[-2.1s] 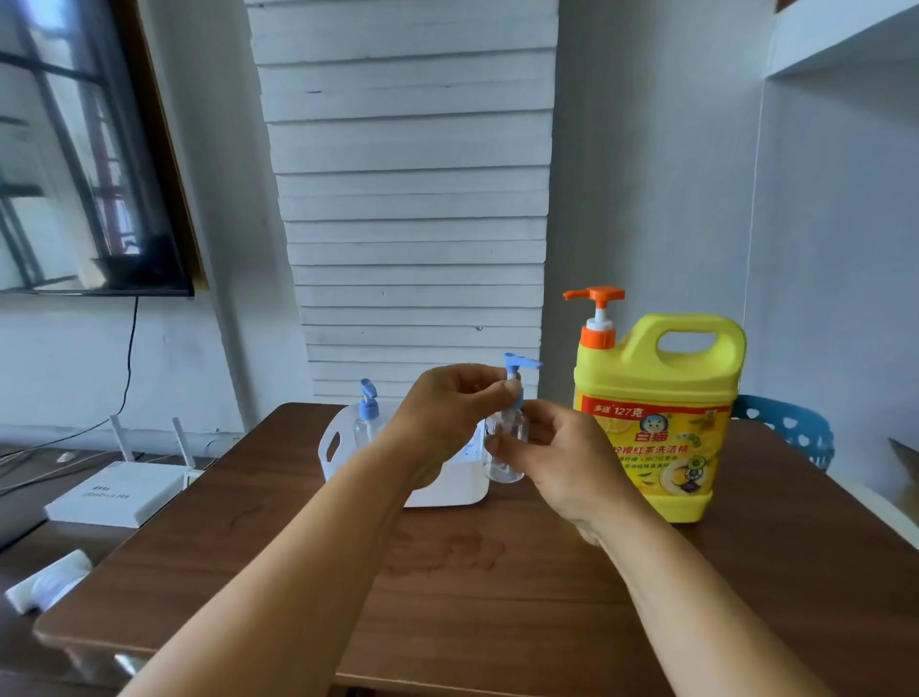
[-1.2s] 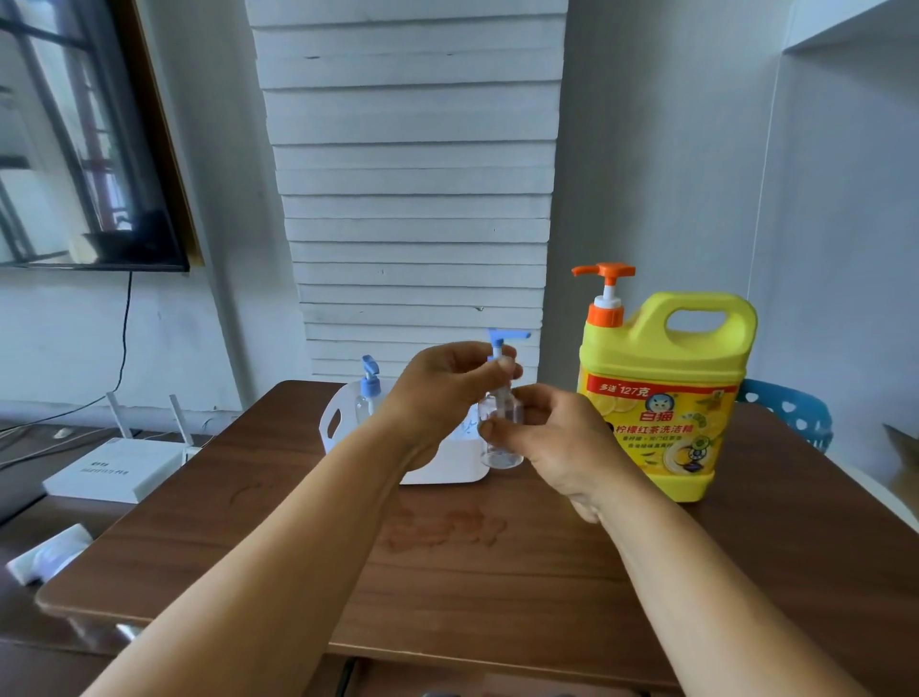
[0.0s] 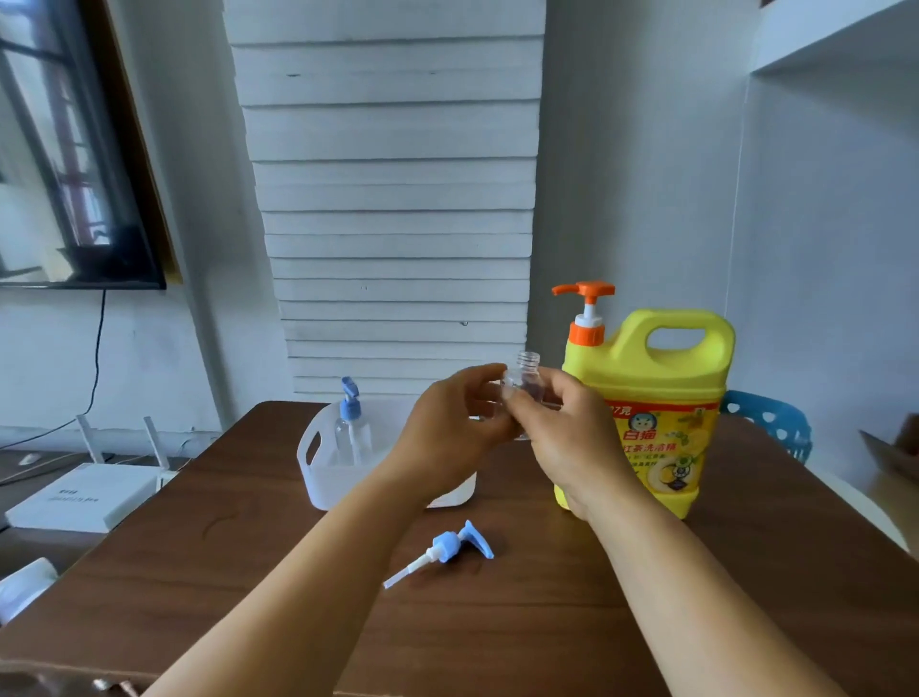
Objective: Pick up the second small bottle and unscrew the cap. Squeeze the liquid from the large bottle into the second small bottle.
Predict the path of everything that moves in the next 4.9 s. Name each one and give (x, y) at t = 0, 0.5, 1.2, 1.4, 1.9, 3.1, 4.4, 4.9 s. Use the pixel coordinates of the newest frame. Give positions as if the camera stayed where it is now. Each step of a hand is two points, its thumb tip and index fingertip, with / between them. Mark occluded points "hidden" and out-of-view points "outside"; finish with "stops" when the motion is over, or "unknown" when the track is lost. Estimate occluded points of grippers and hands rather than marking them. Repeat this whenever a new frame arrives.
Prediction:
small clear plastic bottle: (523, 391) (530, 331) (533, 312) (535, 308) (534, 313) (537, 307) (537, 307) (536, 317)
left hand: (521, 413)/(525, 371) (546, 348)/(537, 310) (547, 320)/(543, 283) (548, 316)/(546, 277) (550, 319)/(545, 279) (552, 315)/(553, 285) (552, 315)/(552, 283) (550, 325)/(554, 302)
right hand: (505, 382)/(506, 368) (595, 268)/(583, 260) (574, 276)/(566, 288) (576, 274)/(569, 285) (573, 278)/(565, 286) (575, 272)/(567, 281) (578, 276)/(567, 281) (577, 286)/(565, 290)

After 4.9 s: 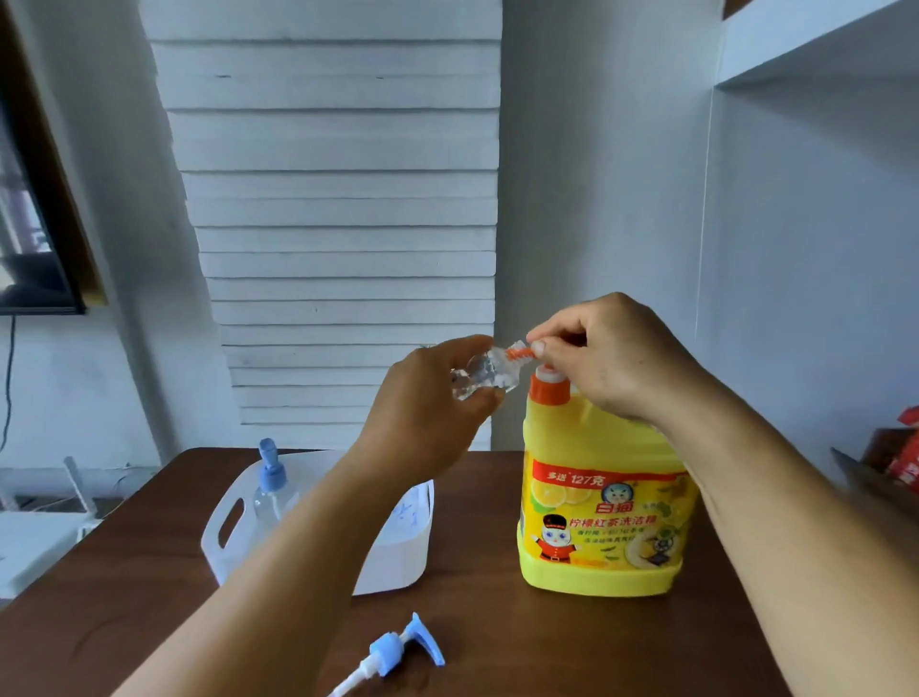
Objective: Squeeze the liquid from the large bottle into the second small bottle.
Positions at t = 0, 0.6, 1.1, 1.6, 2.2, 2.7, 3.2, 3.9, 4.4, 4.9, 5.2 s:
left hand: (503, 383)/(508, 353) (504, 382)/(501, 337) (499, 368)/(500, 325) (503, 377)/(502, 331) (500, 370)/(497, 321) (498, 380)/(496, 332) (498, 386)/(490, 336) (501, 388)/(492, 336) (501, 382)/(493, 332) (500, 382)/(492, 332) (499, 390)/(492, 339)

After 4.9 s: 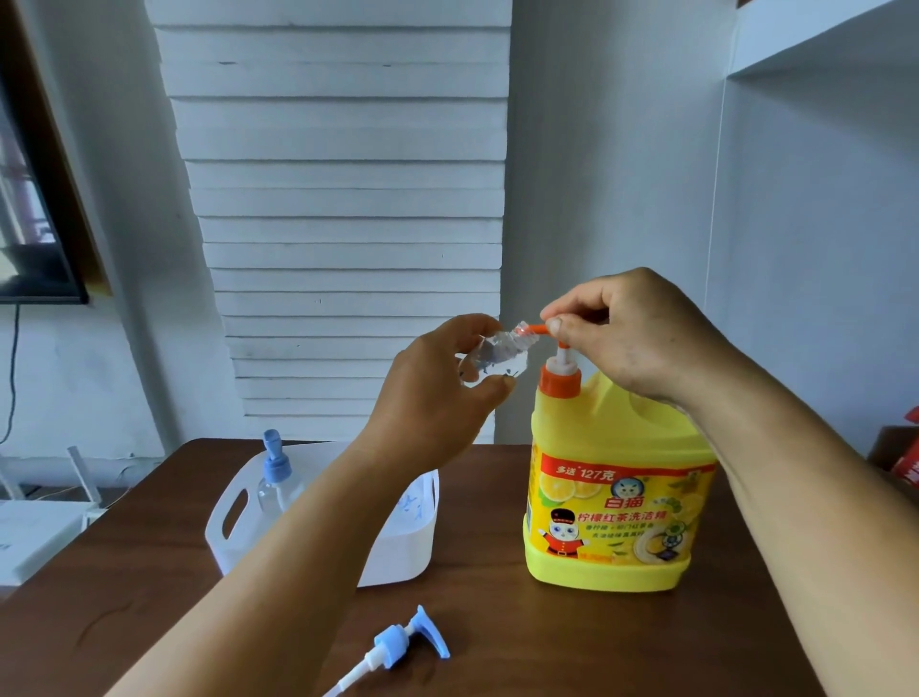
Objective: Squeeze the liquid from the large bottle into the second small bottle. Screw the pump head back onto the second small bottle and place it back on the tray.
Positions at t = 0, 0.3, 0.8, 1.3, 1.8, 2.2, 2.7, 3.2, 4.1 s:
small clear plastic bottle: (497, 355) (497, 365) (495, 367) (496, 367) (495, 366) (496, 365) (504, 362) (425, 416) (317, 557)
blue pump head with tube: (392, 642) (392, 642) (392, 642) (392, 642) (392, 642) (392, 642) (392, 642) (392, 642) (434, 476)
left hand: (511, 374)/(502, 323) (509, 383)/(502, 332) (507, 385)/(499, 334) (508, 386)/(500, 338) (508, 387)/(502, 339) (509, 383)/(503, 337) (518, 382)/(507, 334) (448, 434)/(424, 383) (329, 578)/(317, 506)
right hand: (551, 313)/(536, 313) (549, 329)/(535, 325) (547, 328)/(533, 326) (546, 328)/(533, 324) (546, 327)/(532, 325) (549, 324)/(534, 323) (552, 312)/(535, 314) (511, 337)/(505, 319) (399, 488)/(390, 470)

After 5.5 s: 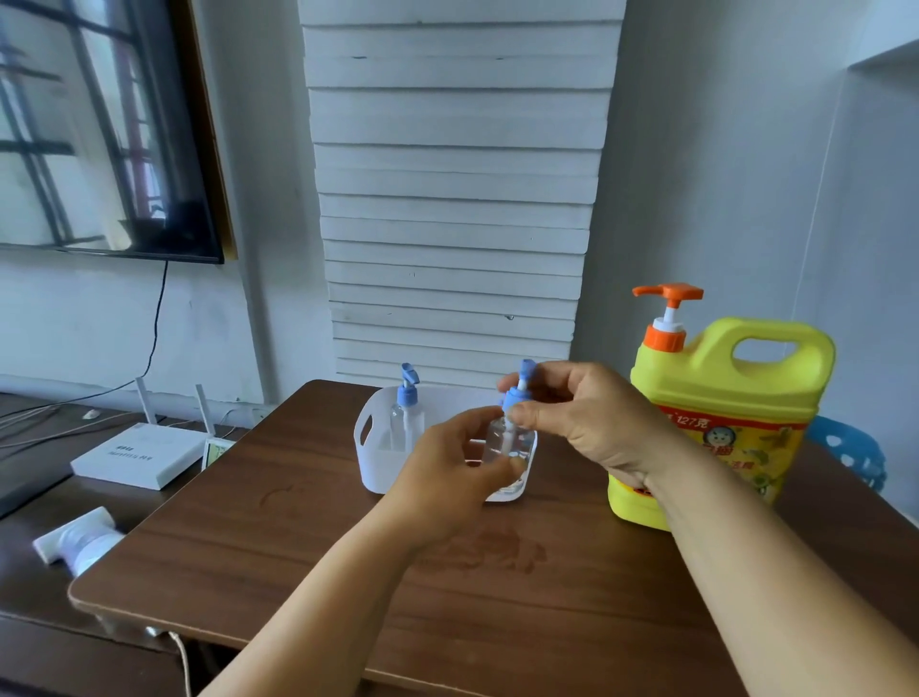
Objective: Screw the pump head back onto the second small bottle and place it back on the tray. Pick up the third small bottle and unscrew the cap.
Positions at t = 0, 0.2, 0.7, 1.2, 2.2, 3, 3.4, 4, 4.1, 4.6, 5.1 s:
small clear plastic bottle: (507, 447) (507, 442) (518, 416) (528, 408) (516, 425) (477, 427) (442, 480) (432, 512) stops
blue pump head with tube: (518, 395) (516, 390) (529, 365) (537, 353) (525, 373) (480, 382) (451, 443) (431, 464) (428, 449) stops
small clear plastic bottle: (506, 441) (506, 441) (506, 441) (506, 441) (506, 441) (506, 441) (506, 441) (481, 409) (484, 397) (536, 452) (584, 464)
blue pump head with tube: (504, 407) (504, 407) (504, 407) (504, 407) (504, 407) (504, 407) (504, 407) (497, 380) (502, 364) (543, 387) (581, 397)
left hand: (523, 458)/(528, 418) (525, 452)/(527, 416) (536, 426)/(543, 394) (550, 412)/(556, 380) (536, 424)/(538, 387) (496, 434)/(487, 408) (446, 490)/(442, 462) (454, 494)/(427, 448) (458, 449)/(409, 405) (547, 388)/(550, 396) (612, 405)/(588, 409)
right hand: (501, 416)/(497, 388) (497, 409)/(502, 394) (508, 379)/(503, 373) (529, 362)/(521, 360) (516, 373)/(503, 367) (460, 394)/(460, 384) (505, 386)/(513, 358) (502, 361)/(496, 369) (507, 338)/(497, 345) (557, 376)/(548, 364) (554, 453)/(570, 433)

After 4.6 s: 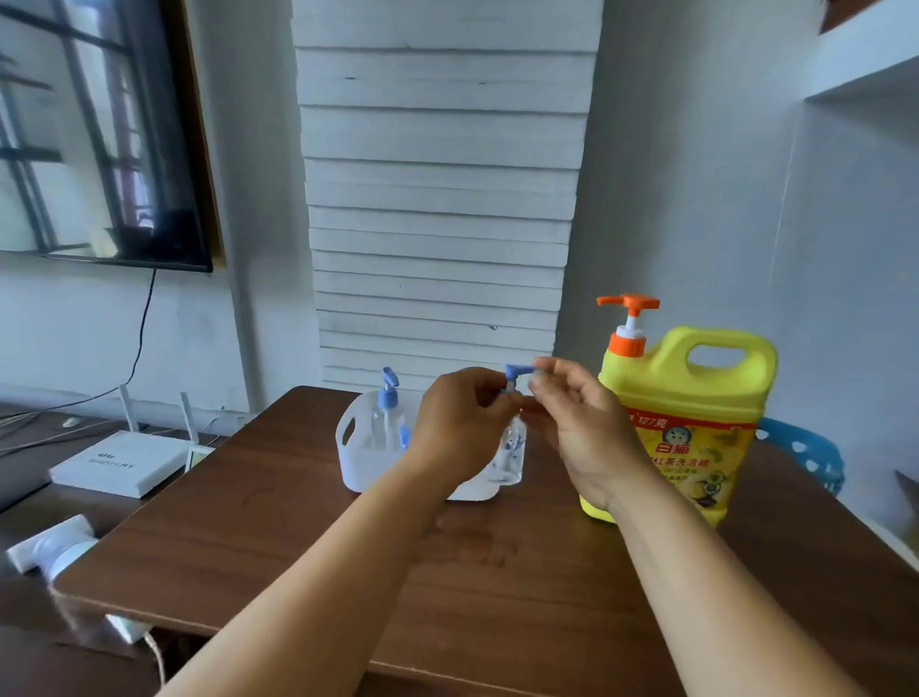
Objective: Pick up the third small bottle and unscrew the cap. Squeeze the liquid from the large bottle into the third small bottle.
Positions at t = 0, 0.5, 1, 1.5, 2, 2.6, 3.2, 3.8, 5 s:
small clear plastic bottle: (505, 448) (555, 460) (557, 476) (571, 471) (562, 412) (573, 328) (581, 314) (585, 312) (589, 306)
blue pump head with tube: (513, 388) (546, 397) (553, 417) (529, 470) (525, 534) stops
left hand: (517, 389)/(520, 397) (576, 405)/(554, 409) (552, 415)/(561, 420) (536, 466)/(519, 485) (562, 446)/(569, 418) (578, 350)/(579, 317) (582, 330)/(590, 297) (586, 325)/(593, 291) (587, 323)/(600, 306)
right hand: (526, 378)/(519, 367) (523, 450)/(539, 432) (527, 463)/(548, 451) (554, 456)/(572, 455) (540, 408)/(552, 392) (646, 275)/(623, 278) (621, 285)/(613, 293) stops

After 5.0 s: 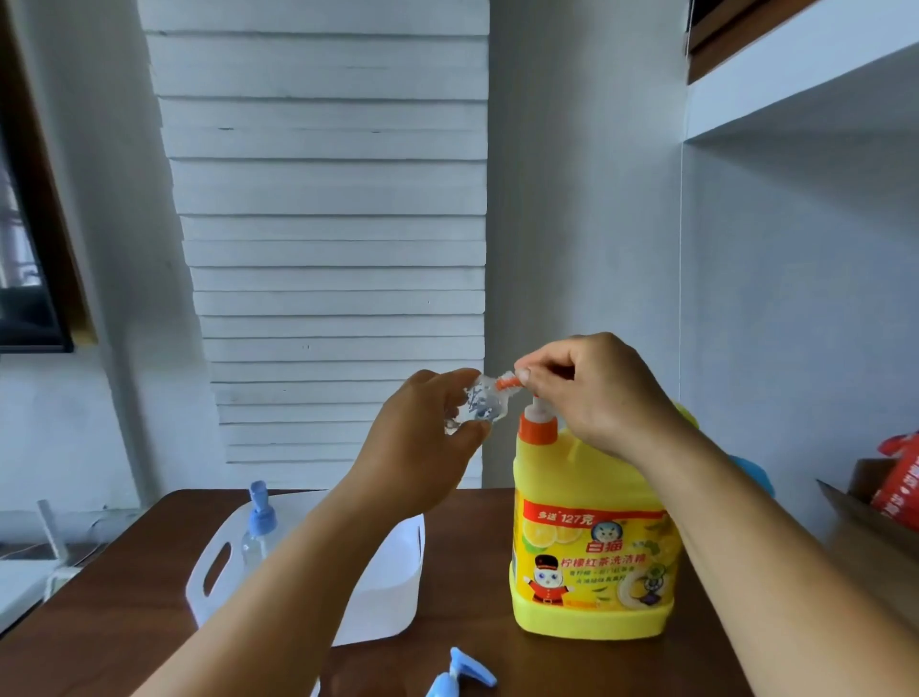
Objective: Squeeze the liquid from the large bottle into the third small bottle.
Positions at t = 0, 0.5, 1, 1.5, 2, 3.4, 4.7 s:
left hand: (487, 413)/(500, 389) (491, 418)/(500, 405) (489, 422)/(498, 409) (490, 413)/(498, 391) (489, 425)/(498, 408) (490, 420)/(495, 393) (488, 434)/(483, 384)

